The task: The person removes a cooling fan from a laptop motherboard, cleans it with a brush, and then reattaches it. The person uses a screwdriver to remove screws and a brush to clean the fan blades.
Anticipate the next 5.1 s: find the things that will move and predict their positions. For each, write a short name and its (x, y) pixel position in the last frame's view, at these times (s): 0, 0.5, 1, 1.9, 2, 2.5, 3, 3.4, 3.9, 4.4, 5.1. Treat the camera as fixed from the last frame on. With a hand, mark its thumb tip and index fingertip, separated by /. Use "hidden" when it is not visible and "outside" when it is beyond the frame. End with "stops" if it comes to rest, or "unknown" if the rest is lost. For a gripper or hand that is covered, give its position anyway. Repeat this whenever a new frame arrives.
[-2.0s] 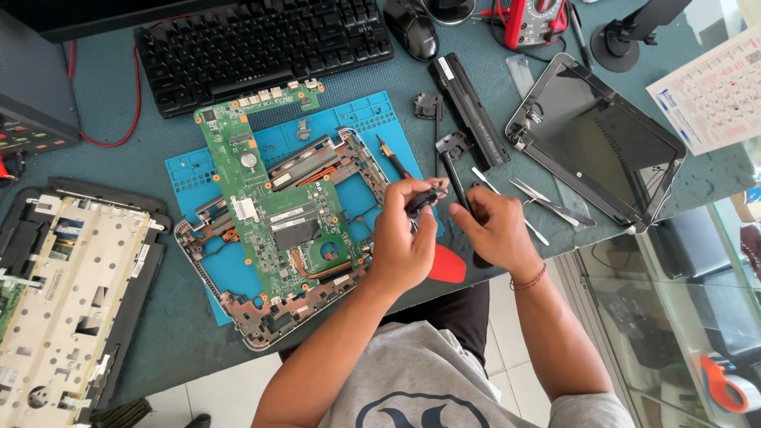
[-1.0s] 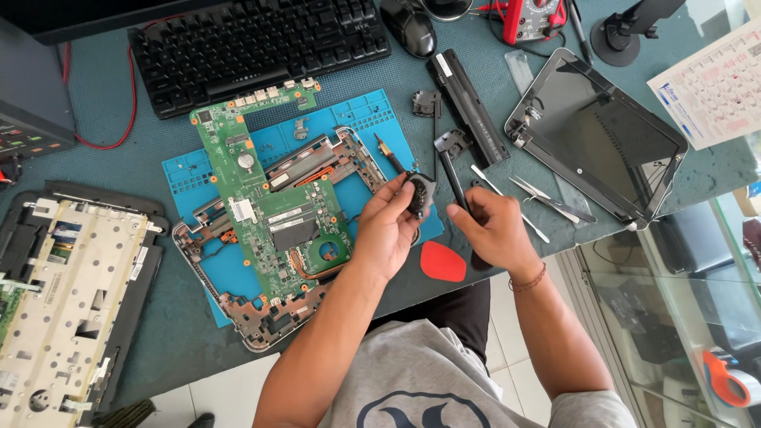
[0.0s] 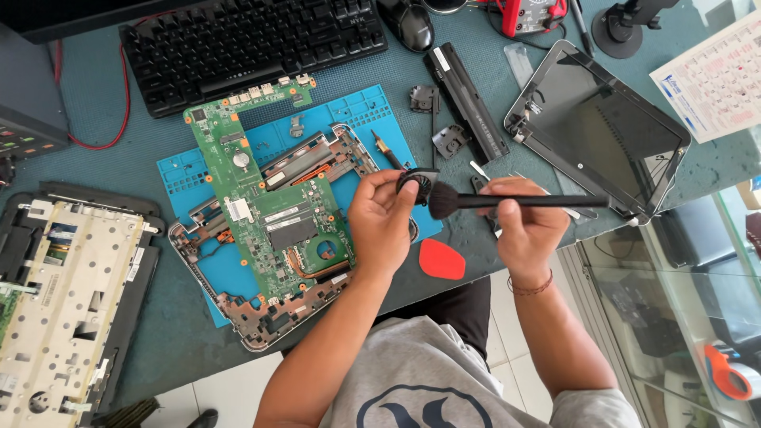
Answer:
small laptop cooling fan: (416, 187) (423, 191) (465, 201) (306, 241) (310, 240) (306, 205) (305, 206) (308, 207) (300, 213) (298, 214) (288, 210)
black long-handled brush: (514, 201) (483, 193) (504, 205) (458, 199) stops
left hand: (412, 185)/(401, 174) (425, 191)/(413, 184) (461, 200)/(451, 196) (302, 231)/(310, 216) (306, 235)/(315, 215) (291, 203)/(295, 183) (269, 214)/(270, 205) (277, 224)/(280, 208) (275, 221)/(281, 204) (270, 218)/(274, 204) (279, 215)/(276, 187)
right hand: (504, 200)/(492, 194) (467, 187)/(471, 189) (493, 199)/(498, 217) (442, 198)/(460, 185) (406, 203)/(413, 186) (329, 206)/(321, 191) (330, 207)/(326, 187) (331, 207)/(327, 189) (314, 215)/(312, 213) (318, 213)/(309, 214) (292, 257)/(289, 225)

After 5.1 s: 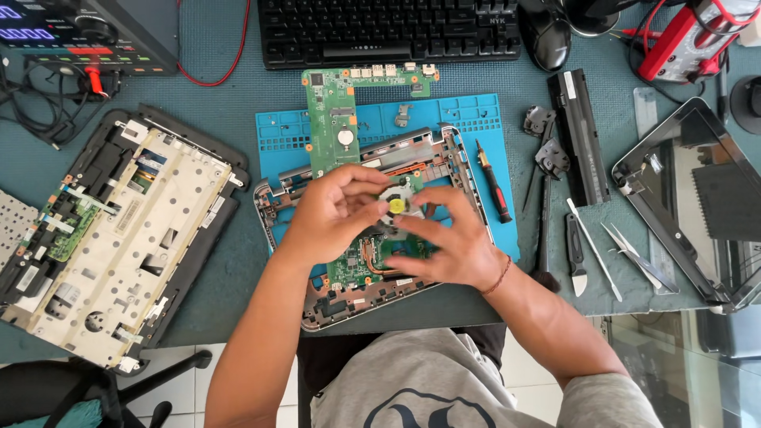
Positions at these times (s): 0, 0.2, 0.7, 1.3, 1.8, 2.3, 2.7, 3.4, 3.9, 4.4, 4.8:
small laptop cooling fan: (397, 206) (397, 233) (407, 211) (403, 213) (401, 215) (400, 212) (400, 212) (402, 214) (396, 249) stops
left hand: (387, 208)/(387, 177) (391, 215)/(404, 205) (383, 208)/(390, 189) (379, 205)/(386, 179) (380, 203)/(387, 180) (390, 222)/(389, 176) (392, 227)/(393, 176) (386, 224)/(391, 178) (370, 187)/(379, 190) (387, 233)/(394, 226) (383, 236)/(392, 226)
right hand: (387, 254)/(398, 223) (414, 221)/(417, 191) (423, 210)/(411, 187) (419, 217)/(413, 192) (412, 222)/(413, 194) (410, 221)/(411, 189) (416, 209)/(413, 190) (435, 189)/(430, 204) (411, 230)/(397, 224) (405, 229)/(391, 226) (405, 231)/(392, 229)

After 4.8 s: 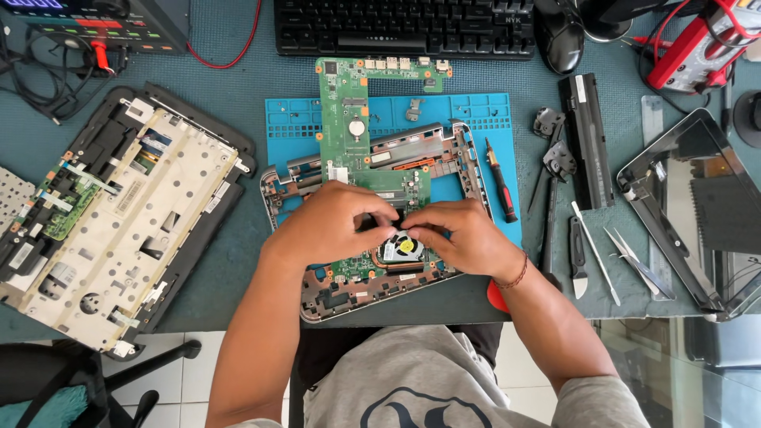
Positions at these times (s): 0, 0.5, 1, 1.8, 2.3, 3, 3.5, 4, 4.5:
left hand: (391, 230)/(399, 221) (374, 243)/(390, 215) (372, 236)/(389, 216) (377, 226)/(374, 211) (404, 274)/(394, 272) (405, 273)/(394, 272) (402, 271)/(394, 272) (400, 271)/(403, 277) (401, 276)/(404, 281)
right hand: (413, 226)/(400, 223) (410, 229)/(396, 226) (405, 240)/(396, 229) (403, 242)/(398, 230) (413, 230)/(403, 232) (416, 225)/(404, 229) (408, 236)/(401, 229) (407, 247)/(402, 229) (406, 248)/(401, 232)

